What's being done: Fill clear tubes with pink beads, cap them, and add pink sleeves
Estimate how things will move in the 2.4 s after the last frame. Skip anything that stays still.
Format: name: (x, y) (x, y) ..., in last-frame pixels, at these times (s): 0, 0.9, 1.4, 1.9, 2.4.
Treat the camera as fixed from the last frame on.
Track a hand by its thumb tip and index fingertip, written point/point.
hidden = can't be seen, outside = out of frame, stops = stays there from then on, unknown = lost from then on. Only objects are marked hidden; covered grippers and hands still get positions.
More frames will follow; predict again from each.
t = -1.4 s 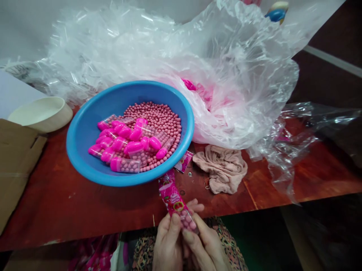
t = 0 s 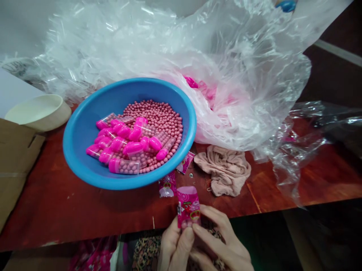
bead-filled tube with pink sleeve: (188, 211) (209, 224) (217, 229) (192, 205) (187, 196)
left hand: (193, 226)/(199, 216) (200, 234)/(201, 214) (209, 237)/(219, 222) (202, 219)/(186, 197) (202, 211)/(185, 195)
right hand: (197, 247)/(193, 229) (210, 222)/(209, 218) (221, 214)/(218, 210) (197, 211)/(188, 208) (202, 211)/(193, 205)

